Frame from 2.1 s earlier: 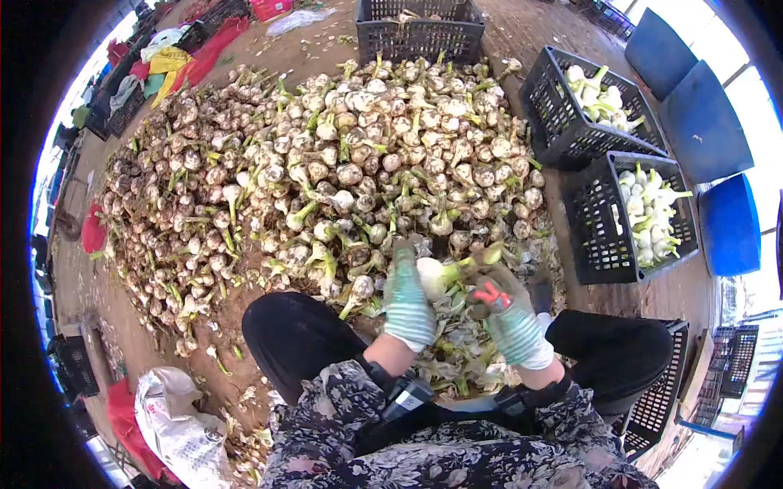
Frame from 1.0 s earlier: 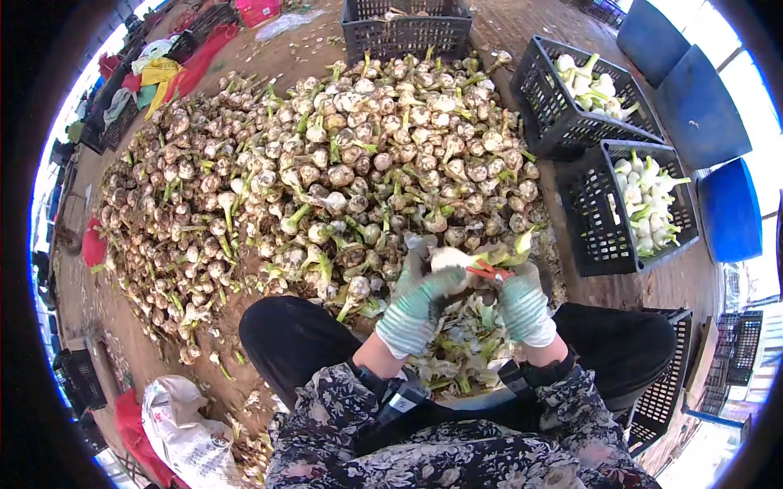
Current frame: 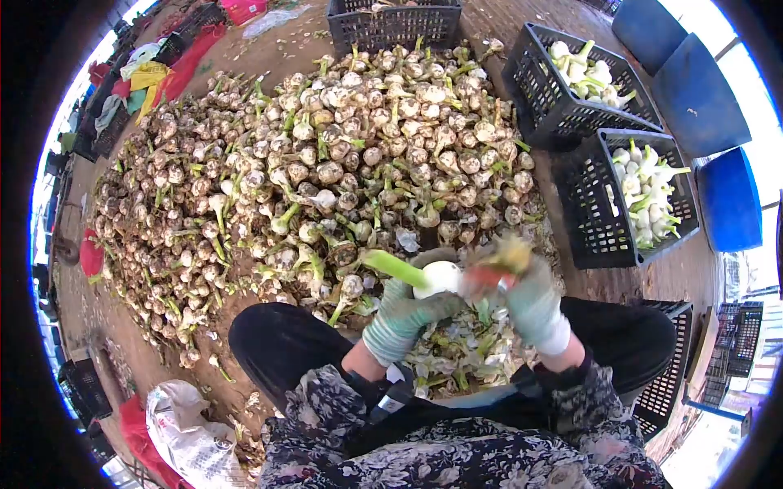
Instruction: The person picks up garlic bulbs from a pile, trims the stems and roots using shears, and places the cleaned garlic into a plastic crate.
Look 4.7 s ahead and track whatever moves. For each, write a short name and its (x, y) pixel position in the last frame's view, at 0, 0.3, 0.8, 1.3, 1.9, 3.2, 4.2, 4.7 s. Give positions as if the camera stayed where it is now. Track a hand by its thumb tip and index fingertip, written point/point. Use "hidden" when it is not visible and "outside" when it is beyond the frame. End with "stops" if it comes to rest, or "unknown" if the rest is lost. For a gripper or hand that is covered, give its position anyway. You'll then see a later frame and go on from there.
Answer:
red-handled shears: (487, 280) (507, 290) (497, 278) (500, 281) (462, 301) (458, 303) (435, 264) (460, 289)
garlic bulb with long green stem: (433, 278) (441, 282) (452, 286) (449, 278) (424, 285) (419, 288) (407, 277) (406, 282)
left hand: (458, 307)/(451, 259) (464, 318)/(451, 252) (465, 321)/(453, 259) (458, 313)/(449, 247) (408, 253)/(433, 234) (412, 256)/(420, 227) (380, 242)/(388, 231) (381, 242)/(398, 236)
right hand: (490, 277)/(485, 251) (495, 290)/(493, 260) (500, 289)/(480, 272) (496, 275)/(489, 273) (446, 292)/(446, 283) (454, 292)/(454, 280) (419, 263)/(439, 237) (459, 277)/(456, 236)

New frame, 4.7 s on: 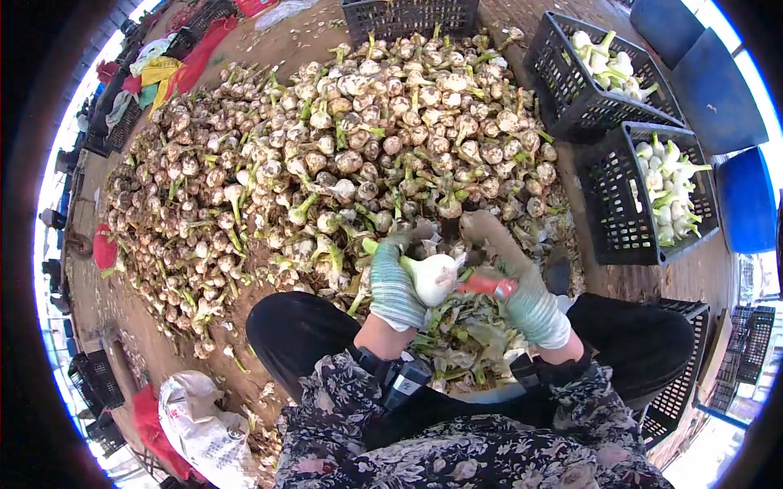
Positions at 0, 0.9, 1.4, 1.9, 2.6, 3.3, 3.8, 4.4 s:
red-handled shears: (487, 286) (466, 286) (469, 321) (450, 316) (478, 315) (503, 310) (507, 291) (606, 148)
garlic bulb with long green stem: (429, 276) (424, 271) (429, 278) (439, 268) (434, 278) (426, 283) (437, 271) (572, 157)
left hand: (404, 235)/(422, 229) (395, 231)/(410, 223) (400, 236)/(417, 231) (408, 226)/(427, 214) (404, 232)/(430, 219) (397, 232)/(427, 219) (410, 229)/(436, 218) (358, 213)/(394, 217)
right hand: (486, 273)/(483, 230) (461, 294)/(452, 259) (461, 313)/(447, 299) (433, 302)/(469, 237) (495, 303)/(473, 260) (503, 302)/(494, 247) (483, 313)/(474, 265) (571, 162)/(553, 158)

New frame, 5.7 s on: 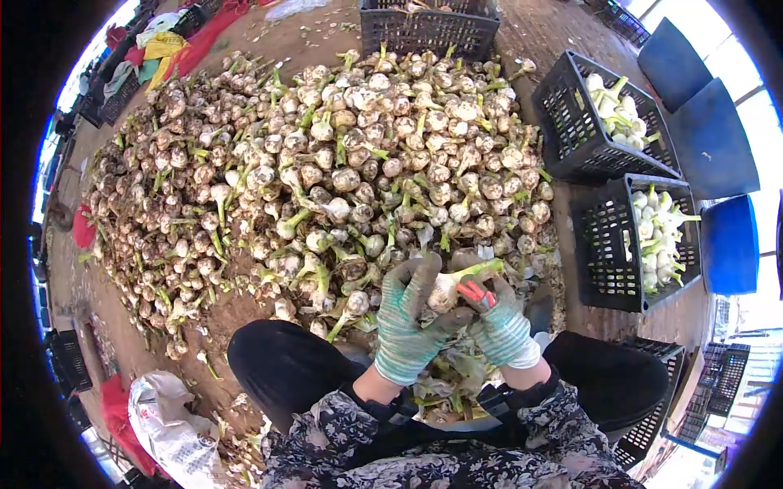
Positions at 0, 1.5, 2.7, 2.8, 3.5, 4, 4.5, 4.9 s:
red-handled shears: (476, 295) (499, 309) (508, 313) (527, 297) (509, 327) (508, 324) (500, 316) (491, 259)
garlic bulb with short green stem: (448, 289) (465, 283) (469, 313) (479, 318) (473, 321) (477, 316) (472, 308) (474, 318)
left hand: (468, 317)/(436, 261) (472, 307)/(445, 262) (481, 323)/(463, 280) (483, 333)/(479, 291) (480, 356)/(473, 281) (485, 343)/(478, 279) (486, 337)/(471, 273) (488, 339)/(469, 275)
right hand: (461, 292)/(459, 269) (493, 307)/(499, 284) (509, 313)/(507, 292) (518, 305)/(513, 282) (500, 333)/(487, 308) (492, 318)/(489, 300) (486, 308)/(483, 292) (482, 265)/(478, 257)

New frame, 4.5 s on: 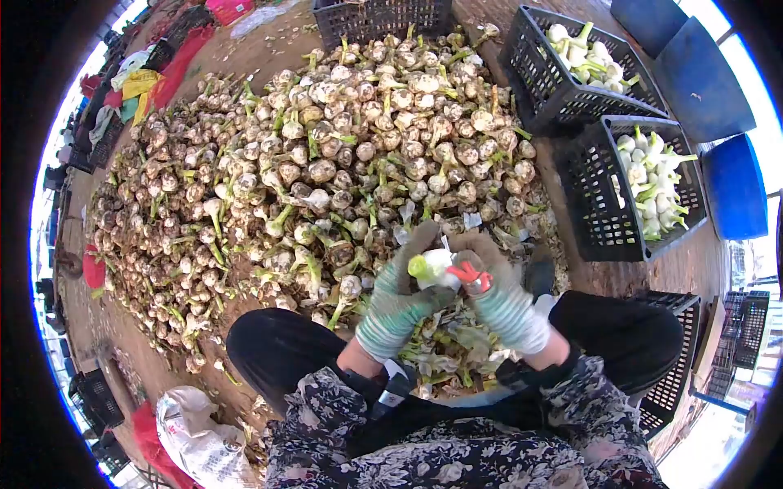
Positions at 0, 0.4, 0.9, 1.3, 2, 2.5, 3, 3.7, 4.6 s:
red-handled shears: (469, 275) (459, 220) (461, 310) (480, 289) (471, 297) (483, 294) (433, 315) (453, 284) (453, 289)
garlic bulb with short green stem: (436, 269) (442, 280) (436, 279) (442, 274) (407, 294) (383, 305) (406, 288) (404, 288) (391, 283)
left hand: (452, 298)/(431, 234) (460, 301)/(430, 236) (451, 303)/(422, 231) (445, 303)/(430, 232) (385, 278)/(394, 215) (346, 261)/(378, 207) (388, 240)/(417, 238) (382, 243)/(400, 238) (370, 242)/(387, 243)
right hand: (450, 267)/(448, 253) (449, 227)/(447, 220) (468, 291)/(466, 278) (480, 284)/(475, 271) (463, 285)/(462, 271) (499, 287)/(497, 278) (426, 305)/(423, 266) (450, 285)/(431, 270) (432, 307)/(428, 288)

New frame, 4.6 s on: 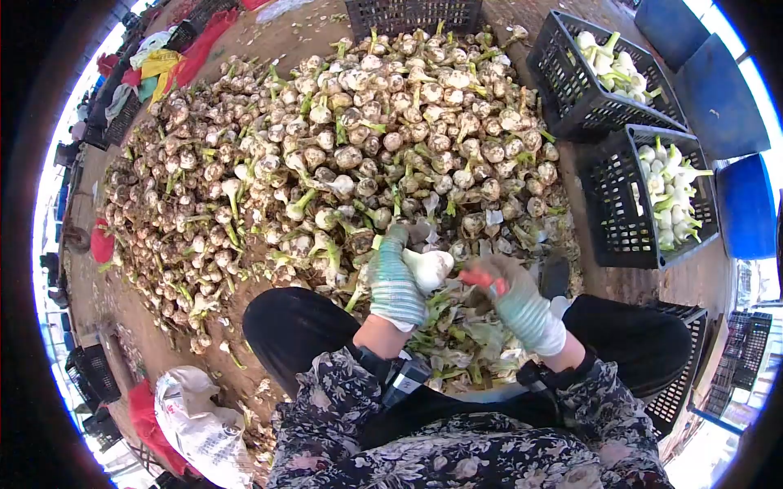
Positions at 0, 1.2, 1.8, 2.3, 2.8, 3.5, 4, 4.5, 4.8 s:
red-handled shears: (483, 280) (485, 237) (503, 261) (477, 292) (491, 211) (467, 287) (501, 291) (498, 305) (544, 246)
garlic bulb with short green stem: (426, 269) (450, 280) (451, 270) (473, 277) (694, 204) hidden hidden hidden hidden
garlic bulb with green stem: hidden hidden hidden hidden hidden (444, 251) (480, 304) (480, 304) (456, 294)
left hand: (403, 227)/(419, 230) (433, 245)/(450, 248) (431, 243)/(448, 243) (418, 231)/(442, 251) (403, 225)/(424, 233) (449, 241)/(450, 234) (479, 304)/(487, 284) (504, 314)/(502, 298) (441, 247)/(460, 248)
right hand: (462, 296)/(457, 278) (484, 233)/(472, 223) (494, 254)/(491, 230) (468, 285)/(471, 254) (500, 209)/(499, 194) (461, 268)/(460, 202) (492, 278)/(510, 211) (475, 276)/(511, 221) (541, 236)/(560, 205)

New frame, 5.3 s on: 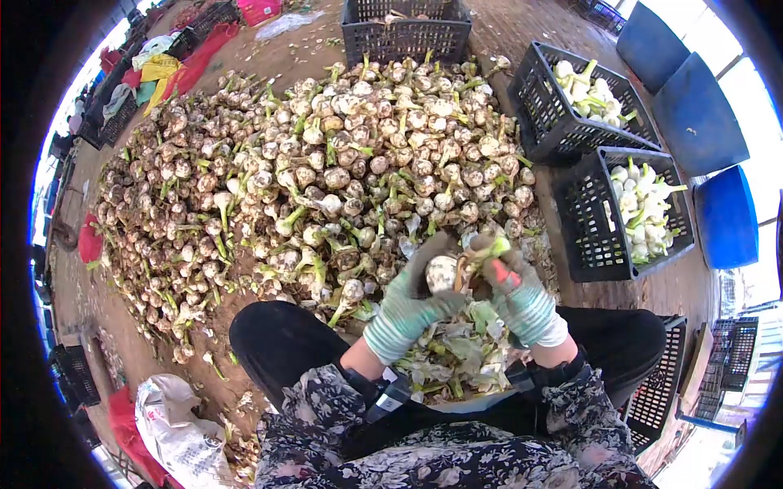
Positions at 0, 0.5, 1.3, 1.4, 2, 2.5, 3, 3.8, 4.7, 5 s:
red-handled shears: (503, 275) (494, 274) (480, 292) (505, 282) (495, 299) (509, 281) (495, 275) (499, 287) (484, 279) (489, 303)
left hand: (461, 296)/(445, 245) (466, 303)/(457, 247) (451, 275)/(438, 242) (454, 286)/(448, 249) (455, 304)/(445, 244) (453, 301)/(450, 250) (463, 312)/(461, 253) (464, 299)/(454, 250) (443, 260)/(450, 253) (443, 261)/(443, 243)
right hand: (498, 266)/(482, 252) (478, 271)/(474, 251) (475, 286)/(475, 265) (492, 275)/(487, 260) (491, 297)/(494, 259) (484, 286)/(474, 269) (485, 260)/(480, 255) (484, 288)/(472, 273) (482, 280)/(479, 261) (474, 294)/(475, 264)

